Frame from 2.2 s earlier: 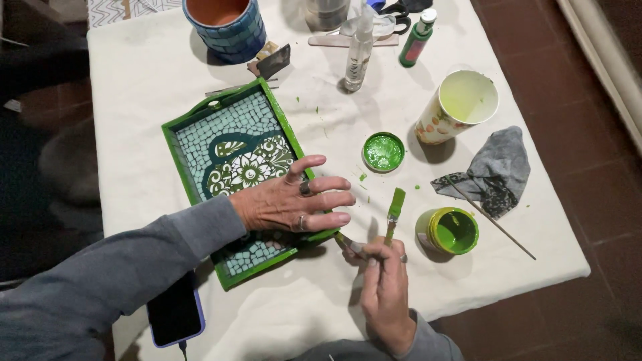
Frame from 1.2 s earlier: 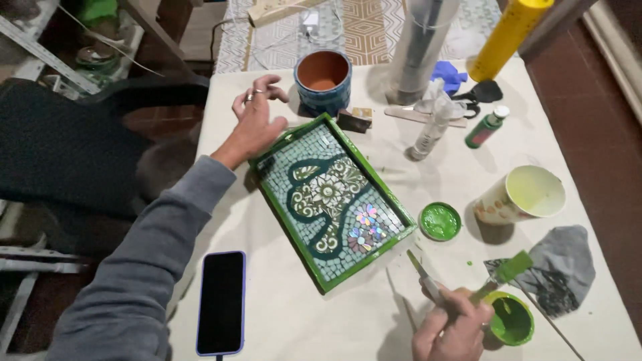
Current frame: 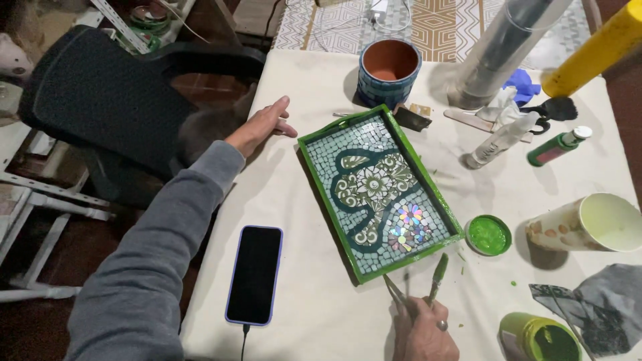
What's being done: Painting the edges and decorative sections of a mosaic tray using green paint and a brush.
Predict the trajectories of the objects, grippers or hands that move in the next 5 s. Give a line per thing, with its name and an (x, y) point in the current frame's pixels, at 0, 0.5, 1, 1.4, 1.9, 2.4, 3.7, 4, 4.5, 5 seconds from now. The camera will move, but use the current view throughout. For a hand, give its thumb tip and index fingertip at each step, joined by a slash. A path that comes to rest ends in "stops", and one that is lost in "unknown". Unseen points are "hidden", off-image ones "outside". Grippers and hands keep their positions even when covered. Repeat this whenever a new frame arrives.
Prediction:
green mosaic tray: (379, 193) (379, 193) (374, 194) (370, 199) (348, 205) (349, 206) (357, 190) (361, 190) (362, 193) (359, 197)
flat paintbrush with green paint: (432, 293) (434, 296) (429, 294) (444, 300) (451, 304) (452, 308) (478, 273) (488, 285) outside outside
small metal blade with green tip: (398, 295) (396, 297) (392, 294) (403, 301) (407, 307) (416, 309) (444, 270) (451, 280) (597, 283) (576, 298)
left hand: (282, 99)/(284, 113) (310, 97)/(304, 115) (327, 85)/(315, 123) (317, 91)/(310, 131) (277, 114)/(283, 147) (278, 119)/(281, 145) (257, 128)/(267, 152) (254, 127)/(267, 156) (272, 136)/(277, 165) (280, 193)/(258, 153)
right hand: (398, 313)/(411, 304) (399, 311)/(416, 303) (397, 310)/(411, 304) (409, 312)/(425, 304) (418, 318)/(436, 309) (427, 321)/(439, 313) (448, 284)/(461, 270) (464, 309)/(476, 288) (616, 306)/(623, 293) outside/(593, 342)

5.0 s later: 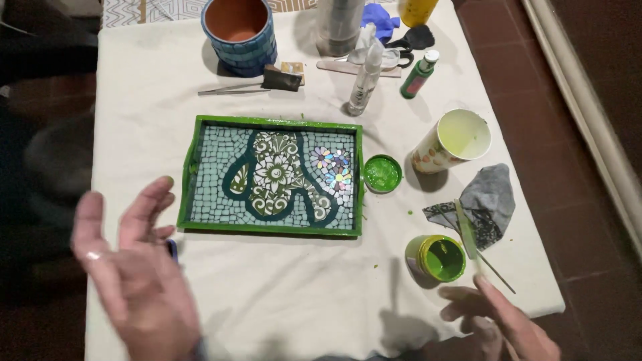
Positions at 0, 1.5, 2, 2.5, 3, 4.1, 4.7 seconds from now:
flat paintbrush with green paint: (483, 323) (386, 192) (387, 189) (384, 194) (390, 201) (472, 255) (504, 276)
left hand: (130, 251)/(99, 188) (304, 276)/(271, 258) (302, 276)/(266, 262) (300, 273)/(252, 253) (300, 274)/(251, 253) (300, 299)/(265, 267) (310, 278)/(266, 258)
right hand: (485, 308)/(477, 275) (403, 189)/(390, 191) (399, 182)/(394, 184) (397, 187)/(392, 190) (401, 192)/(395, 194) (474, 263)/(471, 250) (532, 287)/(524, 279)

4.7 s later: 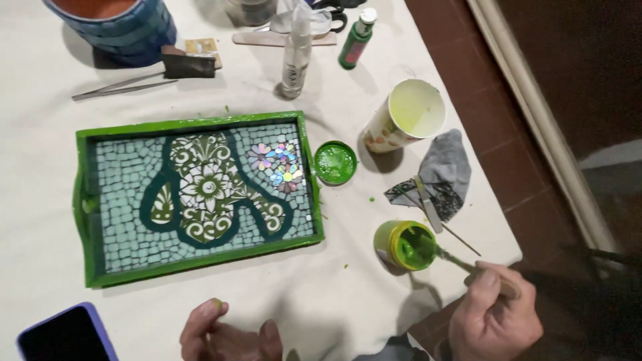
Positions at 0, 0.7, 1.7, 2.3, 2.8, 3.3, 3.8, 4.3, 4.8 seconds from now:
flat paintbrush with green paint: (467, 268) (456, 254) (345, 219) (344, 219) (338, 246) (339, 251) (333, 267) (338, 257) (326, 261)
left hand: (264, 322)/(202, 319) (238, 336)/(163, 348) (237, 337)/(154, 358) (237, 336)/(153, 359) (237, 335)/(155, 352) (240, 335)/(167, 340) (237, 339)/(156, 354) stops
right hand: (497, 277)/(486, 268) (487, 268)/(478, 272) (363, 209)/(356, 213) (357, 218)/(355, 218) (348, 255)/(349, 246) (348, 260)/(349, 254) (341, 273)/(339, 269) (353, 261)/(351, 254) (342, 258)/(340, 255)

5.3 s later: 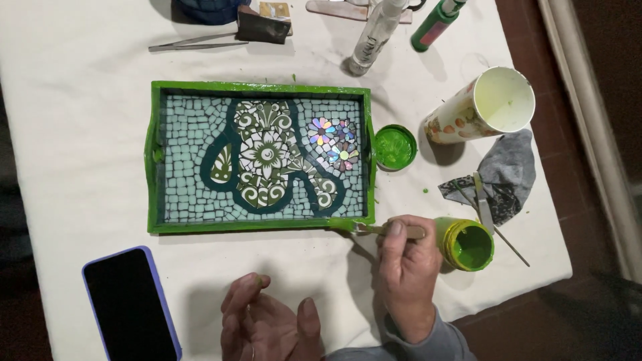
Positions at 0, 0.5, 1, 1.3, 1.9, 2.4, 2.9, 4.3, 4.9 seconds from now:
flat paintbrush with green paint: (377, 230) (397, 229) (379, 231) (376, 232) (369, 229) (376, 228) (335, 233) (328, 242) (274, 249)
left hand: (300, 306)/(233, 304) (298, 305)/(237, 297) (300, 307)/(234, 309) (299, 311)/(232, 325) (302, 312)/(236, 333) (302, 312)/(239, 329) (307, 324)/(270, 347) (335, 338)/(324, 360) (320, 357)/(327, 332)
right hand: (397, 225)/(394, 227) (410, 222)/(409, 227) (397, 225)/(396, 225) (393, 226)/(393, 225) (383, 221)/(383, 224) (391, 219)/(391, 223) (354, 231)/(354, 228) (344, 256)/(338, 241) (296, 247)/(285, 243)

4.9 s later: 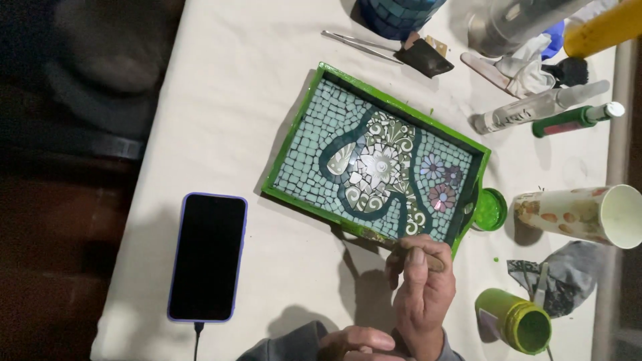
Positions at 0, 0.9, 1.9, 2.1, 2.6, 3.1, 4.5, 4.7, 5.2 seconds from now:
flat paintbrush with green paint: (392, 246) (396, 244) (414, 252) (363, 234) (373, 241) (370, 240) (376, 244) (342, 229) (333, 224)
left hand: outside/(387, 342) (395, 351)/(399, 354) (389, 352)/outside outside/(398, 351) (391, 360)/(403, 354) (374, 348)/(397, 353) (313, 299)/(244, 319) (330, 307)/(268, 352) (328, 310)/(263, 356)
right hand: (418, 253)/(403, 245) (422, 248)/(408, 247) (440, 262)/(433, 252) (379, 243)/(377, 231) (389, 245)/(386, 241) (384, 249)/(386, 247) (387, 242)/(385, 241) (361, 237)/(357, 234) (346, 231)/(343, 229)

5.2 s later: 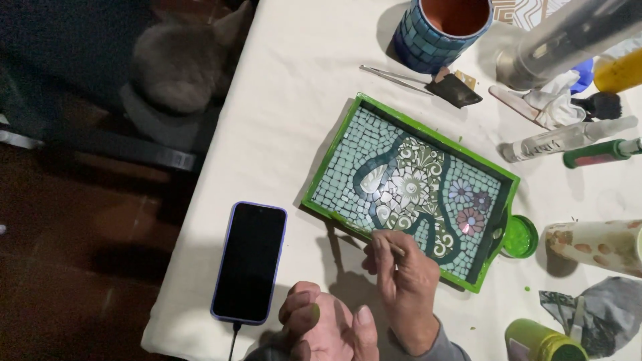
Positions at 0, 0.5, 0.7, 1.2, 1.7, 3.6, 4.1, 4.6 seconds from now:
flat paintbrush with green paint: (367, 235) (370, 232) (344, 221) (343, 219) (350, 226) outside outside outside
left hand: (359, 313)/(305, 338) (358, 310)/(301, 336) (357, 313)/(318, 323) (362, 317)/(323, 329) (365, 319)/(331, 329) unknown
right hand: (378, 242)/(376, 239) (376, 232)/(377, 230) (353, 223)/(349, 220) (349, 222)/(349, 218) (357, 229)/(359, 226) outside outside outside

